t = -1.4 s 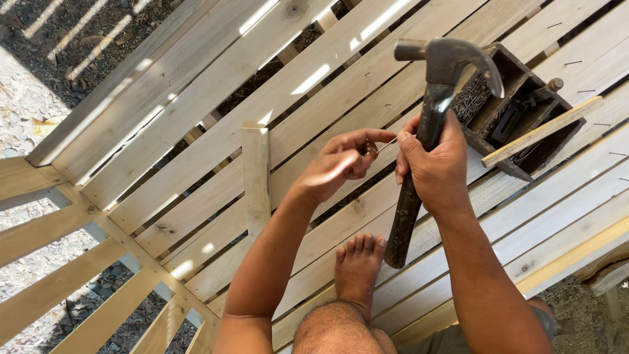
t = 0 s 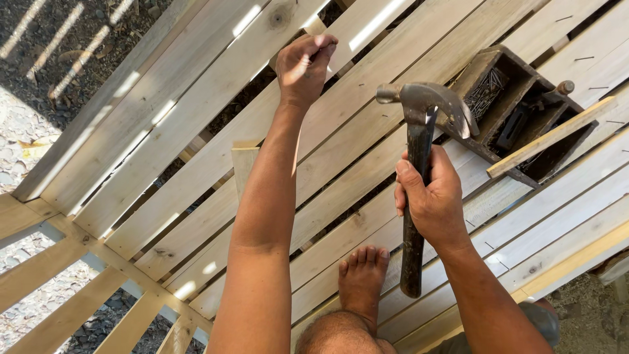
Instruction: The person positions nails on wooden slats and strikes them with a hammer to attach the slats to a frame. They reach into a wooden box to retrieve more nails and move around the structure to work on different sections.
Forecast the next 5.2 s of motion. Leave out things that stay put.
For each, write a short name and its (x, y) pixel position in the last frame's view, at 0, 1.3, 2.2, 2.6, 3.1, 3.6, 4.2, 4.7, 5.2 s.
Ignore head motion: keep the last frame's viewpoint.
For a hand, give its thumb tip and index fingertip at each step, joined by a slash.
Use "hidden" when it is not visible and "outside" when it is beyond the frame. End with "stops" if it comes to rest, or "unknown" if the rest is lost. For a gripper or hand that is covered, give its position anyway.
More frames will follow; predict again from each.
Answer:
claw hammer: (419, 162) (370, 117) (287, 144) (277, 144) (247, 130) (214, 122) (117, 105) (141, 101) (323, 154)
short wooden plank: (245, 177) (245, 177) (245, 177) (245, 177) (245, 177) (245, 177) (245, 177) (245, 177) (210, 134)
steel nail: hidden hidden hidden hidden hidden (93, 78) (91, 85) (97, 86) (101, 64)
left hand: (332, 46)/(332, 46) (320, 48)/(318, 43) (260, 154)/(285, 177) (271, 176)/(275, 171) (104, 100)/(103, 92) (97, 74)/(96, 72) (100, 84)/(101, 80) (102, 83)/(100, 78) (214, 163)/(182, 167)
right hand: (402, 163)/(404, 162) (353, 128)/(364, 118) (269, 166)/(280, 151) (258, 166)/(270, 146) (232, 149)/(248, 138) (197, 135)/(211, 126) (104, 114)/(102, 93) (126, 105)/(136, 93) (305, 163)/(319, 161)

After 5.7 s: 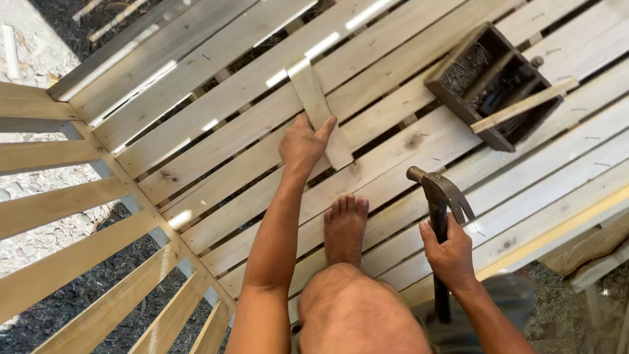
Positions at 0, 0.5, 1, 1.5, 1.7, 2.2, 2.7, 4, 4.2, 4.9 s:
claw hammer: (439, 226) (479, 245) (486, 260) (456, 238) (441, 231) (384, 152) (336, 114) (251, 68) (248, 59) (335, 115)
short wooden plank: (319, 113) (324, 66) stops
handful of nails: hidden (403, 239) (439, 252) (423, 228) (410, 222) hidden hidden hidden hidden (283, 117)
steel nail: hidden hidden hidden hidden hidden (371, 154) (284, 94) (241, 58) (240, 51) (241, 61)
left hand: (333, 123)/(310, 130) (401, 218)/(422, 235) (424, 213)/(463, 233) (413, 211)/(441, 210) (398, 205)/(428, 202) (353, 163)/(355, 160) (262, 94)/(266, 91) (215, 49)/(214, 47) (213, 48)/(212, 46) (248, 116)/(280, 96)
right hand: (422, 227)/(428, 230) (451, 255)/(465, 244) (458, 265)/(475, 251) (426, 242)/(446, 232) (414, 234)/(430, 227) (359, 160)/(373, 157) (316, 125)/(328, 119) (238, 66)/(246, 52) (240, 71)/(240, 48) (316, 128)/(327, 115)

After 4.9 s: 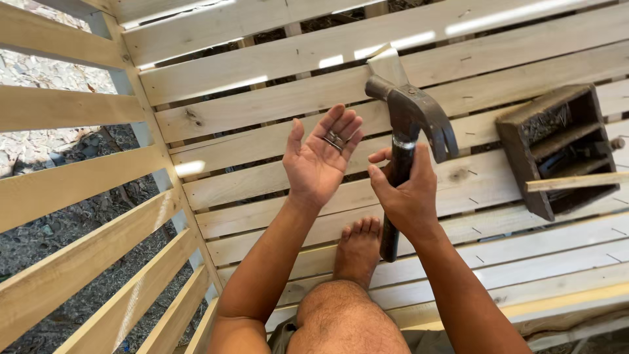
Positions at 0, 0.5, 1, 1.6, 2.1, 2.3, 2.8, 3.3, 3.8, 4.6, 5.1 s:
claw hammer: (400, 162) (414, 174) (440, 172) (395, 178) (394, 177) (388, 181) (367, 170) (322, 132) (314, 124) (430, 235) (454, 268)
handful of nails: (334, 141) (378, 165) hidden hidden hidden hidden hidden hidden hidden (337, 188) (423, 258)
steel nail: hidden hidden (392, 165) (368, 179) (298, 118) (287, 97) (289, 90) (288, 95) (285, 92) (305, 115) (305, 115)
left hand: (295, 127)/(337, 115) (344, 143)/(394, 132) (373, 159)/(382, 157) (369, 184)/(362, 180) (296, 121)/(298, 119) (285, 99)/(287, 95) (288, 95)/(288, 89) (287, 96)/(287, 91) (284, 97)/(284, 92) (309, 165)/(343, 158) (391, 227)/(447, 224)
right hand: (372, 169)/(391, 159) (389, 175)/(405, 165) (411, 171)/(428, 168) (372, 179)/(389, 172) (372, 175)/(384, 173) (366, 178)/(378, 175) (347, 170)/(359, 168) (308, 138)/(318, 127) (305, 133)/(317, 123) (404, 233)/(419, 230) (421, 265)/(448, 258)

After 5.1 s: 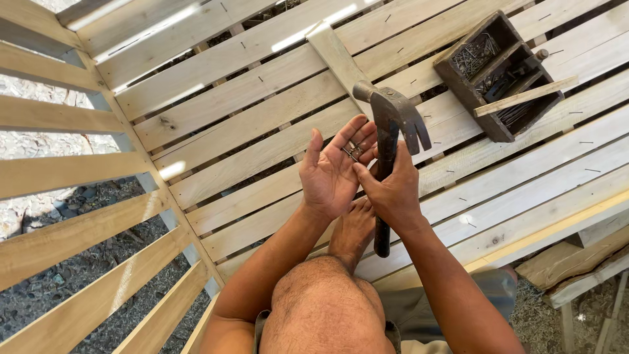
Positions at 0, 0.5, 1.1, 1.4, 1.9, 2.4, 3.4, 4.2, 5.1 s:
claw hammer: (386, 157) (418, 185) (473, 287) (484, 274) (460, 172) (343, 161) (316, 139) (276, 130) (445, 251)
steel nail: hidden (377, 183) (427, 269) (434, 258) (417, 168) (332, 170) (261, 110) (257, 111) (243, 107)
left hand: (312, 129)/(365, 118) (332, 146)/(347, 143) (469, 60)/(484, 56) (500, 38)/(502, 20) (422, 167)/(425, 160) (312, 167)/(317, 162) (247, 112)/(247, 108) (245, 116)/(247, 109) (444, 55)/(447, 60)
right hand: (358, 164)/(378, 151) (396, 185)/(408, 181) (454, 276)/(462, 277) (465, 265)/(473, 266) (435, 168)/(444, 163) (325, 167)/(333, 160) (301, 142)/(309, 142) (273, 137)/(283, 127) (428, 246)/(438, 241)

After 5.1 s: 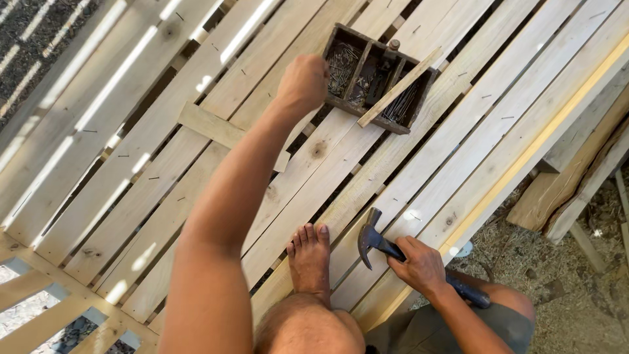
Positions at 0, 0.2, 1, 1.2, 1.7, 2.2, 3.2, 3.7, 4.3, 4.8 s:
claw hammer: (408, 258) (406, 263) (408, 253) (406, 253) (404, 252) (405, 251) (399, 254) (389, 248) (402, 249) (333, 306)
handful of nails: hidden hidden hidden (353, 48) (365, 29) hidden hidden (341, 125) hidden hidden
left hand: (321, 77)/(327, 80) (345, 60)/(347, 61) (360, 45)/(360, 46) (363, 39)/(362, 38) (364, 27)/(374, 12) (370, 17)/(364, 33) (359, 46)/(358, 45) (341, 115)/(345, 123) (359, 295)/(361, 306) (327, 302)/(329, 307)
right hand: (390, 257)/(398, 249) (394, 261)/(403, 253) (393, 254)/(404, 248) (392, 252)/(403, 247) (391, 249)/(402, 245) (392, 249)/(403, 245) (388, 253)/(399, 248) (378, 249)/(389, 242) (390, 249)/(399, 241) (316, 306)/(321, 306)

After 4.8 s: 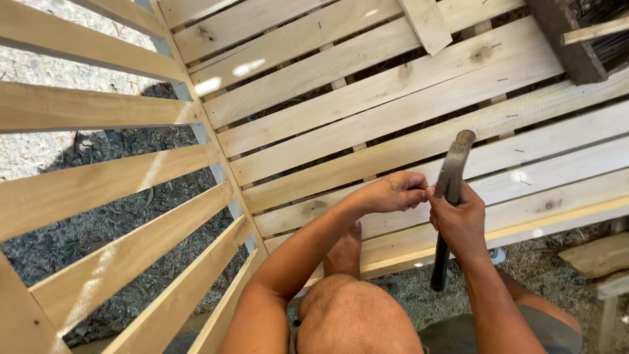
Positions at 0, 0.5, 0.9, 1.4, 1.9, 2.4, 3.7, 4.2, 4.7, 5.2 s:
claw hammer: (449, 202) (433, 211) (400, 186) (398, 184) (397, 186) (399, 182) (347, 91) (372, 116) (380, 136) (391, 143)
steel nail: hidden (402, 202) (369, 189) (367, 188) (338, 118) (314, 58) (315, 54) (313, 53) stops
left hand: (431, 200)/(423, 208) (405, 202)/(401, 210) (375, 191)/(379, 186) (368, 170)/(372, 184) (390, 190)/(392, 186) (316, 63)/(317, 62) (317, 63)/(317, 60) (304, 69)/(308, 64) (316, 113)/(342, 98) (357, 137)/(361, 130)
right hand: (430, 196)/(431, 198) (413, 200)/(411, 202) (379, 177)/(386, 183) (377, 175)/(387, 182) (377, 174)/(380, 182) (386, 172)/(387, 163) (331, 90)/(338, 83) (356, 110)/(360, 113) (353, 138)/(366, 122) (369, 134)/(379, 134)

